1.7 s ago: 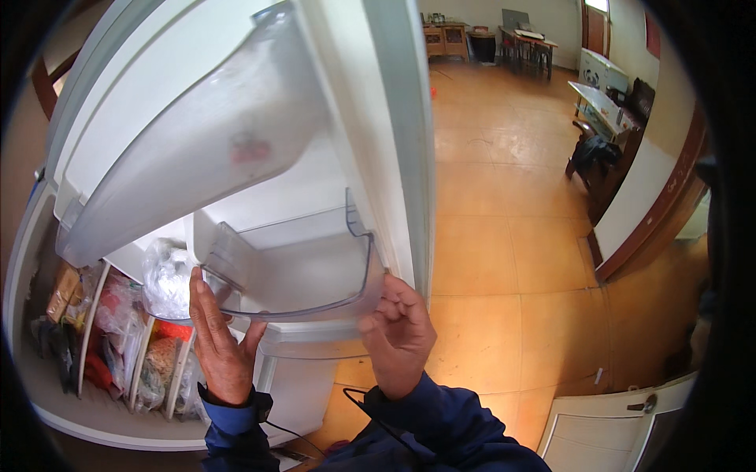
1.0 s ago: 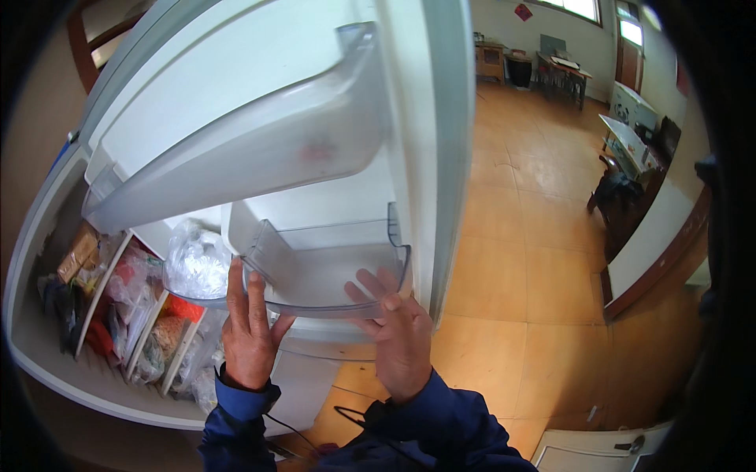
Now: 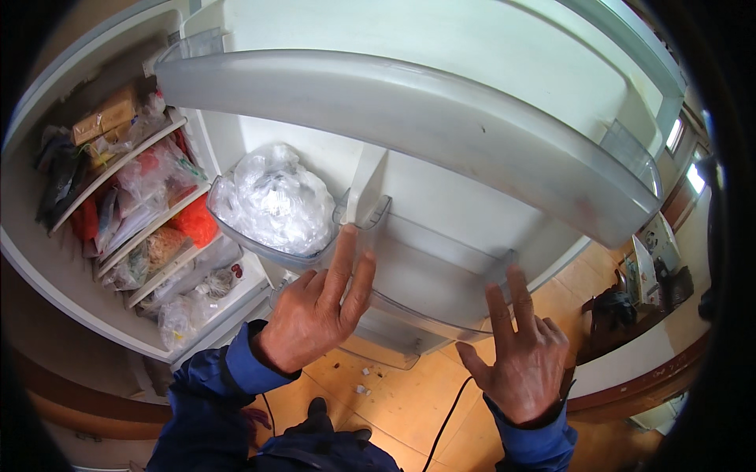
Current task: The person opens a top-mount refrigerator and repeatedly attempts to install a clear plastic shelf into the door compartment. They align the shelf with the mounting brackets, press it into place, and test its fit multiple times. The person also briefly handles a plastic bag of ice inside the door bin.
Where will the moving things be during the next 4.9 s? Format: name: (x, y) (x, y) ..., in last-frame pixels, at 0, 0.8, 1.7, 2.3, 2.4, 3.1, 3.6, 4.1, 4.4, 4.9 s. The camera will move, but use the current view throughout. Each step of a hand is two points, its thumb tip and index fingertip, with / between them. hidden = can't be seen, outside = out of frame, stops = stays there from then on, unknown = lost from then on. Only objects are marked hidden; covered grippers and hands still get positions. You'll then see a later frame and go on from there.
small empty clear plastic shelf bin: (431, 277) (439, 271) (436, 262) (419, 262) (412, 260) (437, 246) (440, 251) (424, 259) (415, 260) (428, 264)
left hand: (347, 294)/(366, 252) (363, 288)/(387, 267) (379, 301)/(394, 278) (384, 305)/(396, 278) (385, 304)/(397, 277) (380, 291)/(395, 264) (364, 285)/(388, 252) (385, 310)/(395, 283) (388, 324)/(392, 294) (392, 267)/(420, 274)
right hand: (473, 346)/(496, 291) (482, 335)/(502, 332) (462, 305)/(466, 268) (424, 248)/(400, 205) (424, 245)/(400, 204) (452, 261)/(456, 214) (460, 285)/(474, 279) (406, 199)/(418, 231) (408, 197)/(423, 229) (406, 198)/(419, 225)

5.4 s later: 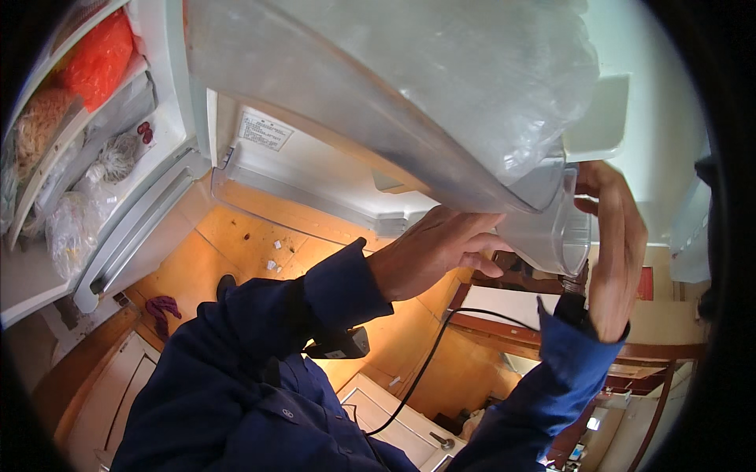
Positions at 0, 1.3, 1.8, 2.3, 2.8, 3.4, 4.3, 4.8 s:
small empty clear plastic shelf bin: (549, 234) (562, 213) (557, 212) (537, 198) (553, 218) (548, 215) (528, 223) (540, 227)
left hand: (485, 204)/(510, 202) (468, 251)/(538, 235) (469, 246)/(535, 227) (461, 248)/(531, 230) (481, 268)/(540, 234) (516, 232)/(572, 166) (436, 233)/(566, 177) (444, 218)/(554, 204)
right hand: (602, 189)/(577, 173) (546, 257)/(562, 234) (573, 265)/(575, 244) (574, 215)/(561, 203) (571, 252)/(575, 245) (527, 276)/(548, 268) (519, 269)/(544, 273) (521, 276)/(558, 263)

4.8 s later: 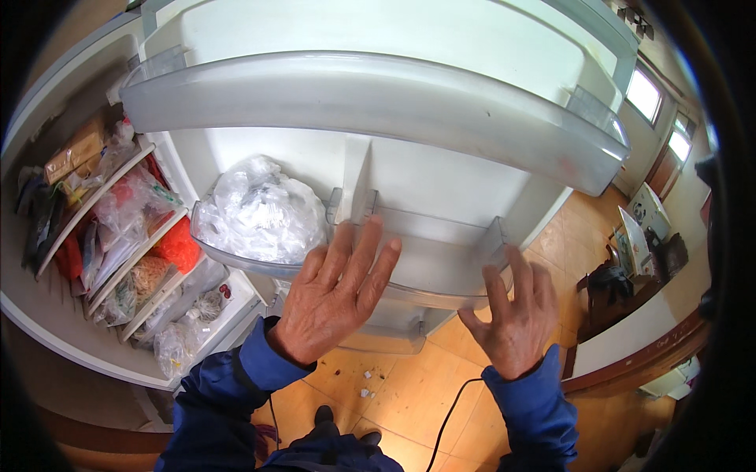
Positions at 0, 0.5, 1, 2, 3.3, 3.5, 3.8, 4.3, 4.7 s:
small empty clear plastic shelf bin: (437, 257) (435, 259) (437, 285) (418, 303) (404, 285) (401, 286) (403, 287) (408, 291) (422, 289)
left hand: (359, 287)/(388, 239) (367, 277)/(391, 253) (358, 312)/(370, 298) (338, 313)/(354, 302) (316, 300)/(344, 283) (315, 301)/(346, 283) (324, 305)/(354, 287) (330, 306)/(356, 288) (342, 307)/(361, 291)
right hand: (480, 305)/(491, 273) (474, 299)/(481, 281) (474, 340)/(473, 330) (434, 351)/(438, 349) (435, 359)/(441, 307) (438, 354)/(440, 309) (442, 351)/(443, 304) (440, 352)/(448, 306) (461, 353)/(460, 308)

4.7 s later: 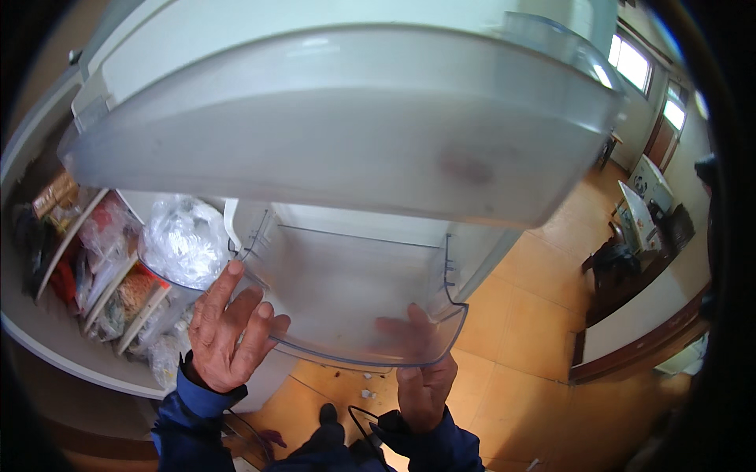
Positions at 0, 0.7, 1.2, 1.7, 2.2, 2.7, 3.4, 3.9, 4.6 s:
small empty clear plastic shelf bin: (352, 295) (356, 289) (367, 295) (366, 298) (367, 290) (366, 290) (356, 291) (358, 298) (364, 303)
left hand: (275, 315)/(269, 301) (288, 328)/(296, 315) (294, 343)/(304, 328) (295, 344)/(301, 327) (299, 329)/(304, 312) (301, 331)/(305, 311) (292, 336)/(298, 321) (296, 344)/(299, 334) (301, 348)/(303, 340)
right hand: (400, 365)/(409, 313) (420, 363)/(483, 281) (481, 303)/(477, 311) (485, 302)/(481, 318) (472, 298)/(481, 319) (473, 294)/(488, 317) (467, 301)/(479, 314) (467, 303)/(476, 316) (469, 311)/(476, 318)

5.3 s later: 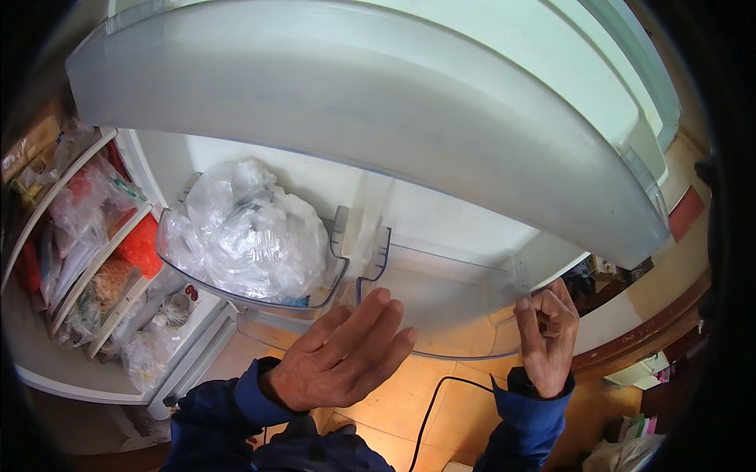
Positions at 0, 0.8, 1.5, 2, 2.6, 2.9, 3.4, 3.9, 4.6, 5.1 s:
small empty clear plastic shelf bin: (446, 301) (439, 296) (442, 296) (442, 294) (442, 298) (444, 297) (447, 294) (449, 294) (422, 350) (411, 330)
left hand: (381, 345)/(403, 331) (365, 332)/(393, 322) (353, 329)/(395, 314) (358, 325)/(371, 310) (353, 324)/(381, 308) (355, 324)/(382, 306) (362, 323)/(383, 304) (370, 329)/(386, 306) (322, 355)/(312, 352) (310, 338)/(323, 332)
right hand: (522, 307)/(531, 318) (520, 302)/(522, 304) (524, 302)/(529, 307) (527, 302)/(529, 309) (525, 305)/(525, 310) (534, 306)/(524, 304) (527, 343)/(523, 295) (493, 356)/(532, 292) (426, 411)/(514, 350) (425, 388)/(494, 340)

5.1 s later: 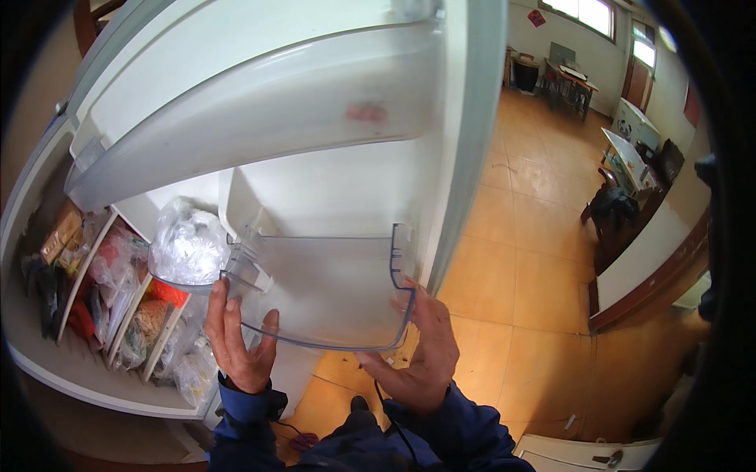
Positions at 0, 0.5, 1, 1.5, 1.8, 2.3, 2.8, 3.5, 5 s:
small empty clear plastic shelf bin: (321, 289) (311, 282) (310, 283) (316, 269) (320, 266) (334, 263) (347, 266) stops
left hand: (262, 313)/(233, 296) (258, 311)/(226, 294) (259, 309)/(226, 292) (262, 303)/(234, 282) (269, 300)/(238, 282) (275, 300)/(246, 282) (291, 311)/(267, 292) (293, 315)/(272, 297) (286, 311)/(282, 297)
right hand: (356, 347)/(407, 285) (340, 353)/(395, 298) (334, 354)/(390, 306) (342, 337)/(395, 285) (351, 328)/(402, 277) (365, 317)/(422, 269) (401, 320)/(458, 267) (401, 323)/(453, 271) (424, 320)/(472, 270)

